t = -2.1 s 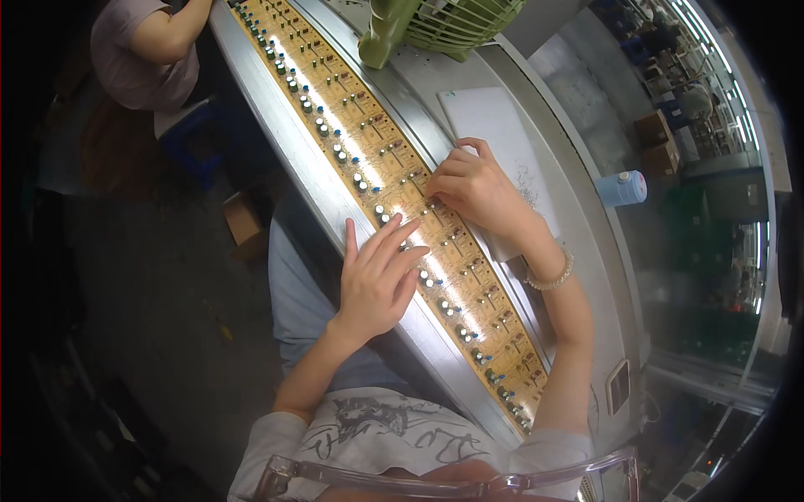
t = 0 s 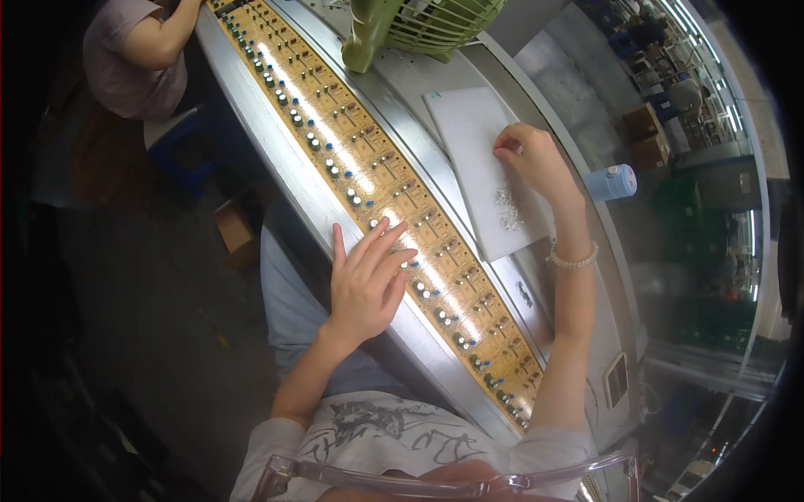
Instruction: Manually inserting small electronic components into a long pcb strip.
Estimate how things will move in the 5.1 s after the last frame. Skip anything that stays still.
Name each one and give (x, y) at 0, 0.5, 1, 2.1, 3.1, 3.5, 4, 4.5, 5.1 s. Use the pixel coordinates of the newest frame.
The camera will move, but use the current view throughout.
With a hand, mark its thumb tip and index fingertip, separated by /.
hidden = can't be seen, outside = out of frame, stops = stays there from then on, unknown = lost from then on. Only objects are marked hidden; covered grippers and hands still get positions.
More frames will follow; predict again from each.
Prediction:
small electronic component: (495, 149) (480, 133) (475, 138) (410, 182) hidden hidden hidden hidden hidden
small electronic component: hidden hidden hidden hidden (497, 138) (485, 135) (401, 159) (394, 170) hidden
right hand: (500, 153)/(502, 146) (483, 139)/(481, 132) (480, 139)/(479, 135) (416, 187)/(420, 183) (505, 137)/(504, 133) (495, 142)/(493, 136) (413, 163)/(411, 157) (406, 173)/(400, 166) (493, 127)/(485, 119)

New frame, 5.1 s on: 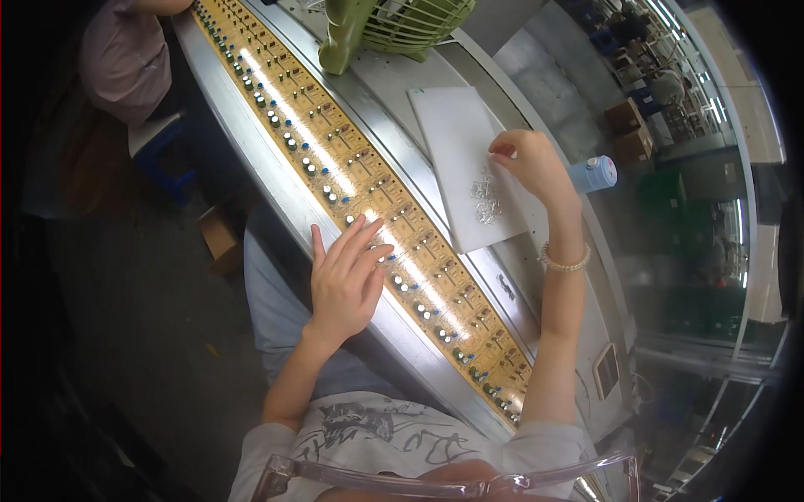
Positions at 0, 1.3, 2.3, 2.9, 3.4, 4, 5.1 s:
small electronic component: (490, 153) (475, 145) (400, 186) (395, 191) hidden hidden hidden
small electronic component: hidden hidden hidden hidden hidden (483, 133) (388, 166)
right hand: (495, 153)/(488, 144) (488, 148)/(482, 143) (410, 191)/(408, 185) (408, 195)/(404, 190) (488, 141)/(486, 136) (489, 137)/(490, 132) (398, 171)/(395, 164)

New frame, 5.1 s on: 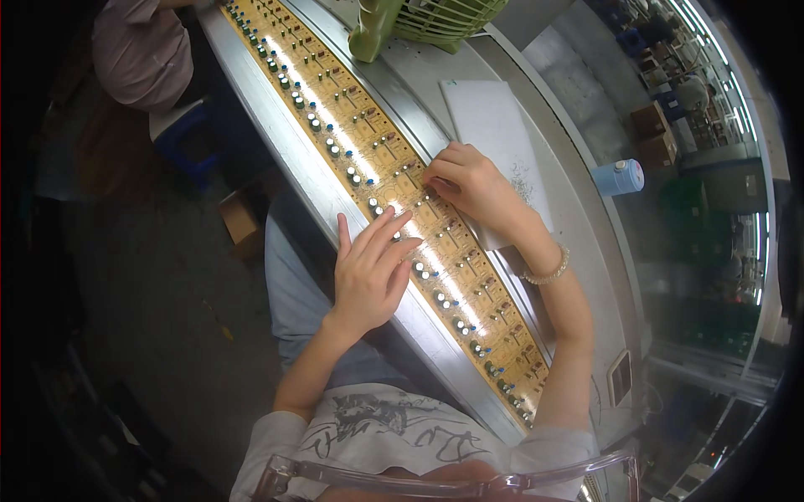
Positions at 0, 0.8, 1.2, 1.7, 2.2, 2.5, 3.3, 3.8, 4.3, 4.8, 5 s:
small electronic component: hidden hidden (513, 152) (501, 138) (467, 142) (465, 139) (422, 172) hidden hidden hidden hidden
small electronic component: hidden hidden hidden hidden hidden hidden hidden hidden (515, 143) (473, 137) (423, 150)
right hand: (435, 188)/(432, 181) (521, 144)/(516, 136) (521, 153)/(518, 150) (510, 142)/(509, 137) (479, 148)/(473, 140) (476, 144)/(471, 137) (432, 177)/(431, 172) (452, 164)/(434, 147) (523, 141)/(521, 136) (482, 140)/(480, 136) (429, 151)/(428, 145)

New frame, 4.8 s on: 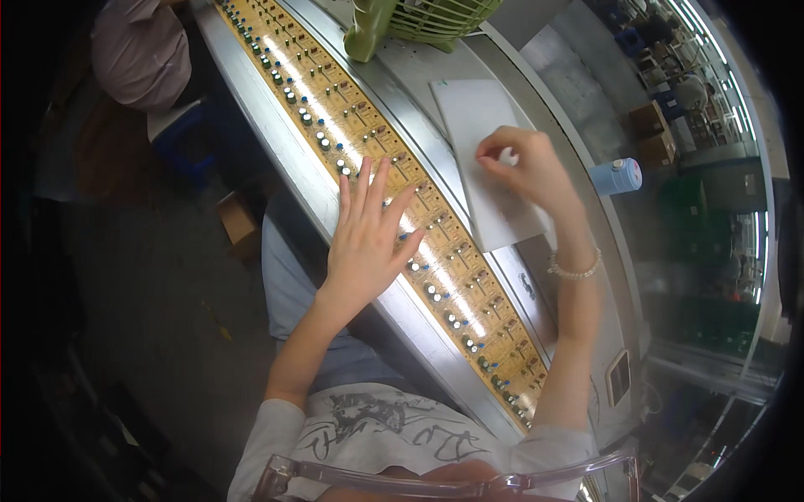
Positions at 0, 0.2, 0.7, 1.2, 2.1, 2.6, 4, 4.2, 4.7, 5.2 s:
small electronic component: (477, 157) (427, 169) (418, 171) hidden hidden hidden hidden hidden hidden hidden
small electronic component: hidden hidden hidden hidden (502, 155) (497, 134) (411, 170) (411, 171) hidden hidden
left hand: (418, 230)/(410, 186) (411, 226)/(408, 187) (399, 224)/(401, 189) (417, 222)/(411, 179) (414, 217)/(404, 175) (411, 211)/(402, 173) unknown
right hand: (487, 161)/(484, 155) (434, 171)/(432, 165) (424, 175)/(425, 167) (452, 157)/(444, 155) (508, 158)/(509, 154) (502, 137)/(504, 132) (427, 171)/(423, 168) (426, 177)/(421, 172) (508, 141)/(507, 135) (513, 178)/(513, 169)

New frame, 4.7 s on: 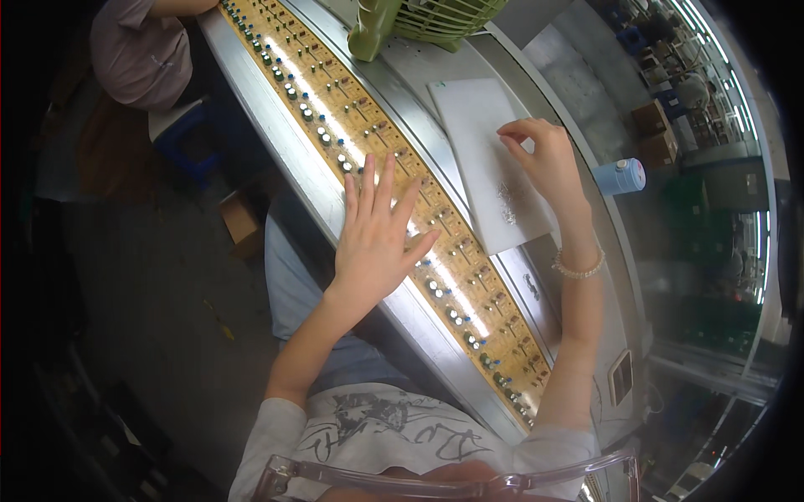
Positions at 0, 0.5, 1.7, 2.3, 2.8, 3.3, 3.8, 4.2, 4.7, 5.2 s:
small electronic component: hidden (503, 171) (490, 162) (459, 132) (430, 125) (390, 140) (386, 146) (386, 146) (381, 149) (382, 153)
left hand: (433, 229)/(418, 181) (449, 258)/(439, 214) (450, 259)/(439, 219) (440, 258)/(432, 224) (431, 255)/(421, 217) (431, 255)/(423, 221) (432, 260)/(429, 231) (544, 319)/(554, 309) (538, 335)/(532, 320) (537, 334)/(529, 319)
right hand: (504, 139)/(503, 133) (509, 176)/(509, 166) (495, 168)/(493, 156) (465, 137)/(462, 126) (438, 130)/(434, 121) (396, 140)/(395, 134) (397, 143)/(392, 140) (399, 143)/(393, 141) (396, 148)/(392, 148) (400, 151)/(386, 149)

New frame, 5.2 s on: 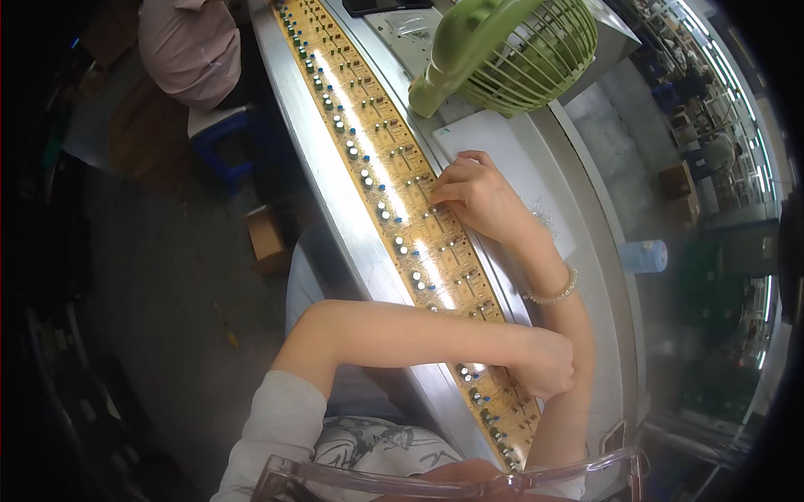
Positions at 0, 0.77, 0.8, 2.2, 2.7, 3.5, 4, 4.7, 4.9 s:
small electronic component: hidden (516, 195) (516, 196) (425, 189) (426, 194) (424, 192) (424, 194) hidden hidden
left hand: (548, 391)/(543, 376) (542, 382)/(548, 377) (543, 381)/(549, 376) (549, 380)/(550, 371) (547, 379)/(548, 372) (541, 379)/(546, 372) stops
right hand: (449, 201)/(436, 198) (524, 201)/(524, 192) (524, 202)/(524, 193) (443, 194)/(434, 189) (444, 198)/(445, 201) (442, 199)/(443, 201) (442, 198)/(439, 198) (527, 179)/(524, 174) (520, 184)/(518, 178)

